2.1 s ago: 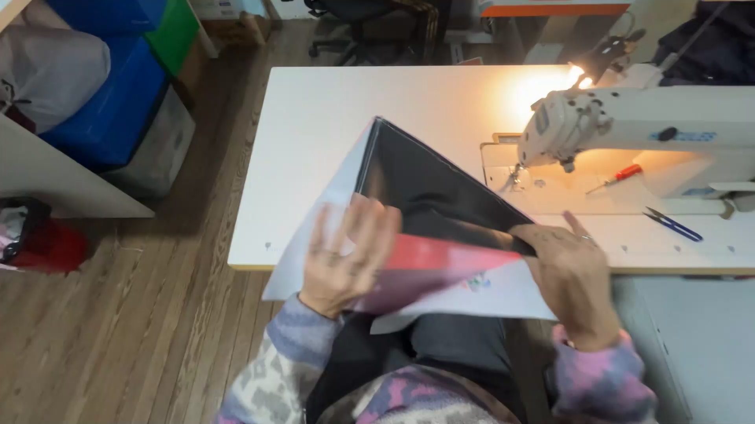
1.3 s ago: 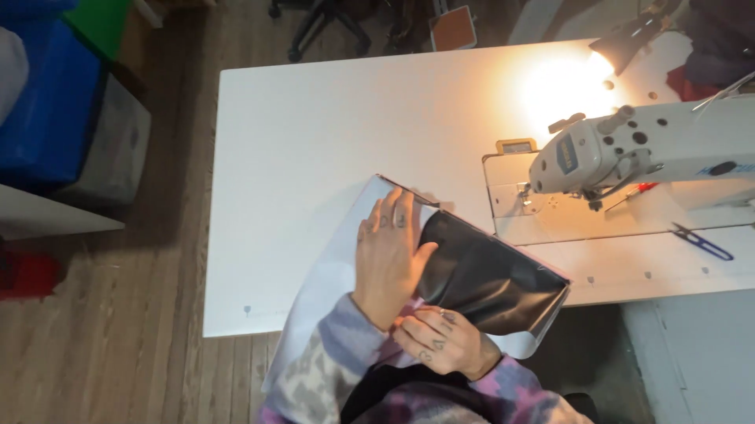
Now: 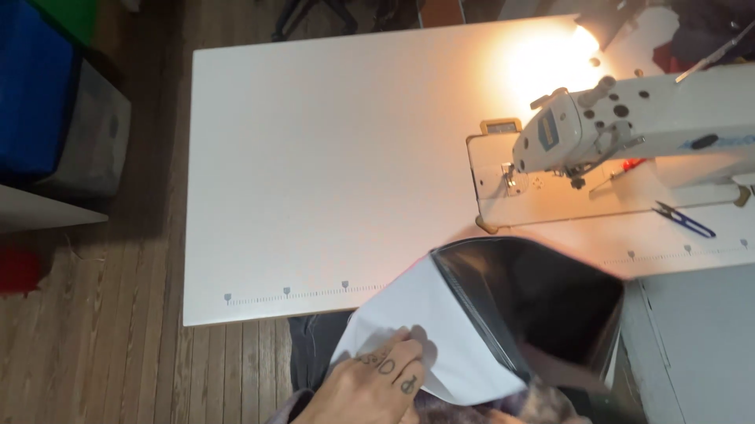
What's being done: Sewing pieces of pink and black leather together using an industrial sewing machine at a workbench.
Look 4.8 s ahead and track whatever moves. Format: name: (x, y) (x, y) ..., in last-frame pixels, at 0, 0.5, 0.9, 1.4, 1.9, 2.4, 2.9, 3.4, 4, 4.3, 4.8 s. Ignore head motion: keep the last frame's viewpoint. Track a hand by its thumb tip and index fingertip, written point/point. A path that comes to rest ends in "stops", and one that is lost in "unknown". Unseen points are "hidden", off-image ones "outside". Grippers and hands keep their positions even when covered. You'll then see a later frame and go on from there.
pink, black and white leather piece: (490, 324) (466, 302) (469, 316) (470, 317) (461, 305) (460, 310) (477, 306) (443, 309) (353, 289) (361, 273) (408, 311)
left hand: (404, 378)/(410, 350) (394, 209)/(394, 203) (405, 231)/(409, 232) (400, 251)/(405, 252) (398, 243)/(400, 232) (390, 269)/(393, 262) (426, 292)/(430, 244) (336, 275)/(343, 278) (420, 247)/(438, 178) (405, 215)/(401, 186) (385, 251)/(407, 215)
right hand: (433, 292)/(439, 265) (425, 289)/(428, 268) (431, 290)/(432, 269) (437, 294)/(436, 273) (432, 307)/(427, 283) (432, 306)/(425, 284) (384, 288)/(383, 268) (389, 341)/(403, 330) (283, 310)/(266, 291) (323, 348)/(320, 328) (458, 255)/(537, 241)

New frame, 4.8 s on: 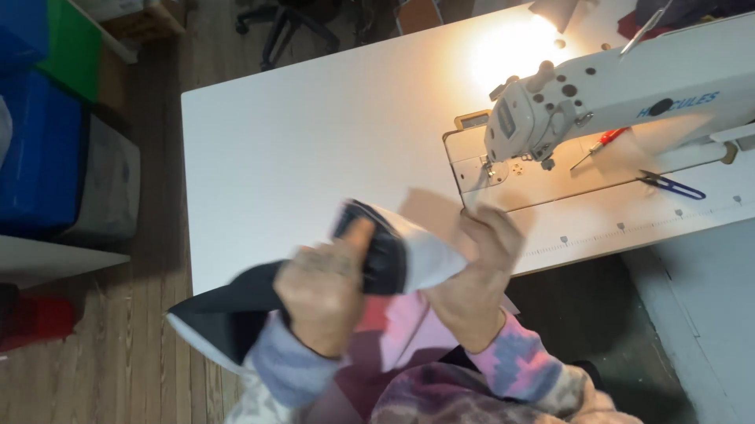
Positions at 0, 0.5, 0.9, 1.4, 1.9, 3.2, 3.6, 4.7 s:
pink, black and white leather piece: (366, 300) (367, 302) (363, 318) (386, 337) (394, 320) (414, 319) (399, 327) (413, 301)
left hand: (341, 249)/(353, 212) (360, 272)/(368, 232) (356, 296)/(339, 275) (393, 381)/(402, 366) (355, 331)/(377, 328) (359, 267)/(378, 254) (359, 274)/(363, 272) (337, 173)/(323, 144)
right hand: (411, 243)/(469, 216) (400, 285)/(403, 255) (445, 300)/(441, 277) (415, 284)/(412, 279) (448, 242)/(440, 233) (440, 244)/(434, 234) (441, 246)/(433, 233) (434, 262)/(413, 248)

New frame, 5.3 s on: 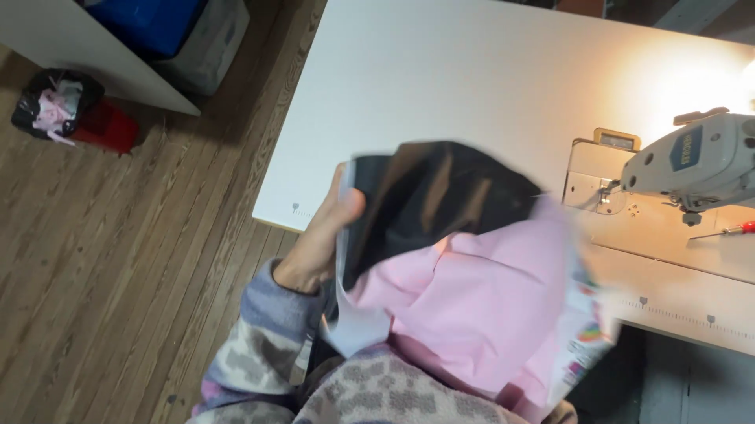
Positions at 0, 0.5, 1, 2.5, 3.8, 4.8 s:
pink, black and white leather piece: (466, 271) (488, 260) (536, 257) (311, 242) (387, 233) (410, 180)
left hand: (364, 188)/(378, 168) (406, 142)/(397, 160) (465, 127)/(441, 144) (130, 122)/(135, 134) (291, 82)/(278, 73) (417, 225)/(428, 208)
right hand: (503, 239)/(476, 216) (524, 242)/(486, 218) (545, 239)/(496, 213) (486, 227)/(469, 201) (553, 256)/(506, 205) (545, 232)/(563, 183)

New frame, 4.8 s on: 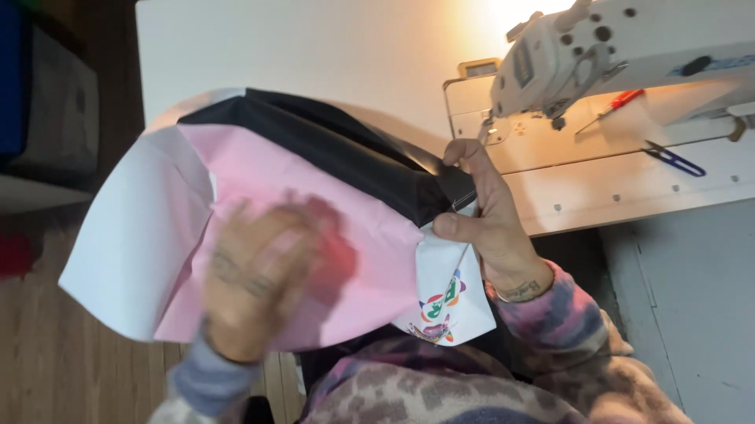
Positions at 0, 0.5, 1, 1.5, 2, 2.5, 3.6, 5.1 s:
pink, black and white leather piece: (289, 212) (287, 216) (293, 207) (298, 236) (271, 283) (248, 298) (278, 365) (392, 183)
left hand: (319, 251)/(318, 235) (386, 277)/(391, 260) (405, 238)/(401, 178) (415, 235)/(398, 214) (384, 273)/(388, 248) (360, 268)/(362, 256) (297, 323)/(306, 284) (451, 123)/(449, 111)
right hand: (436, 227)/(448, 165) (415, 248)/(441, 185) (424, 284)/(442, 186) (446, 226)/(489, 181) (453, 268)/(507, 257) (559, 401)/(567, 301) (348, 309)/(336, 300) (463, 158)/(459, 171)

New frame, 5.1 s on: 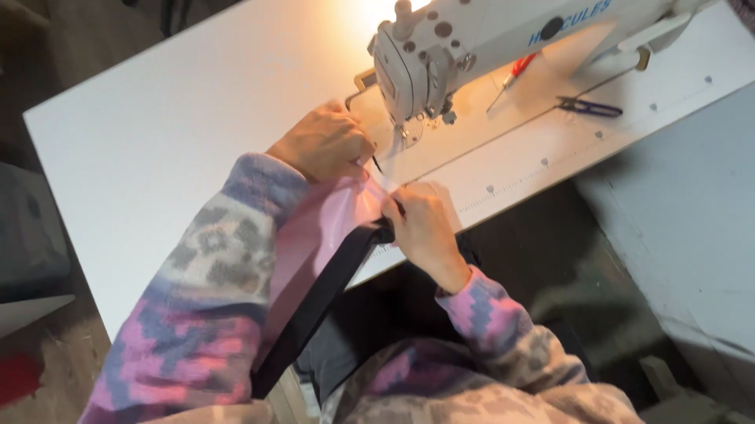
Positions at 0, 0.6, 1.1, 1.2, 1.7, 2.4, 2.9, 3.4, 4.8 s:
pink, black and white leather piece: (324, 253) (272, 238) (266, 258) (281, 266) (295, 242) (205, 261) (283, 189) (305, 187) (285, 138)
left hand: (362, 175)/(355, 164) (330, 233)/(344, 207) (343, 257)/(359, 232) (355, 243)/(372, 223) (380, 213)/(398, 181) (230, 235)/(246, 212) (385, 166)/(389, 161) (394, 181)/(396, 170) (381, 160)/(390, 150)
right hand: (385, 203)/(389, 215) (428, 190)/(441, 167) (260, 122)/(248, 87) (298, 158)/(278, 126) (414, 241)/(402, 215) (254, 246)/(233, 201) (449, 248)/(438, 236) (429, 228)/(422, 196) (411, 213)/(414, 178)

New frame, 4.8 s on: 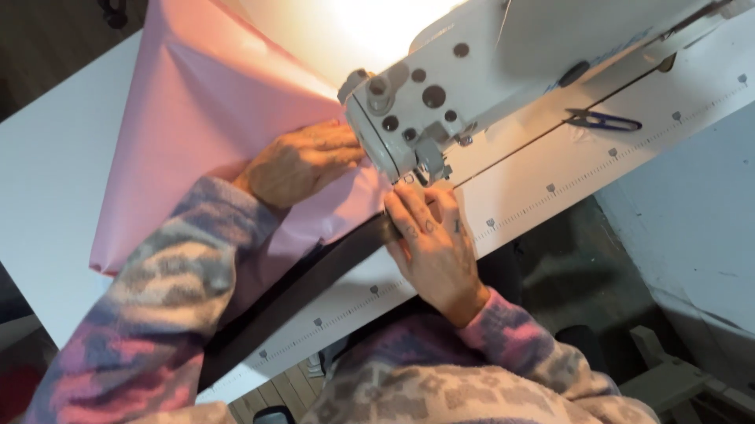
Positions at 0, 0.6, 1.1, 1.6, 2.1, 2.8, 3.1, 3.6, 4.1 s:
pink, black and white leather piece: (230, 147) (226, 152) (227, 155) (226, 174) (223, 195) (214, 215) (203, 221) (203, 224) (200, 233)
left hand: (353, 166)/(363, 153) (351, 159)/(364, 143) (355, 162)/(366, 148) (361, 191)/(384, 166) (371, 225)/(376, 189) (373, 243)/(377, 202) (373, 244)/(377, 201) (369, 247)/(375, 209) (370, 247)/(374, 209)
right hand: (387, 231)/(390, 195) (392, 225)/(391, 187) (389, 224)/(390, 188) (402, 225)/(395, 186) (399, 233)/(403, 204) (399, 242)/(386, 200) (397, 244)/(388, 202) (435, 220)/(436, 203) (441, 214)/(442, 200)

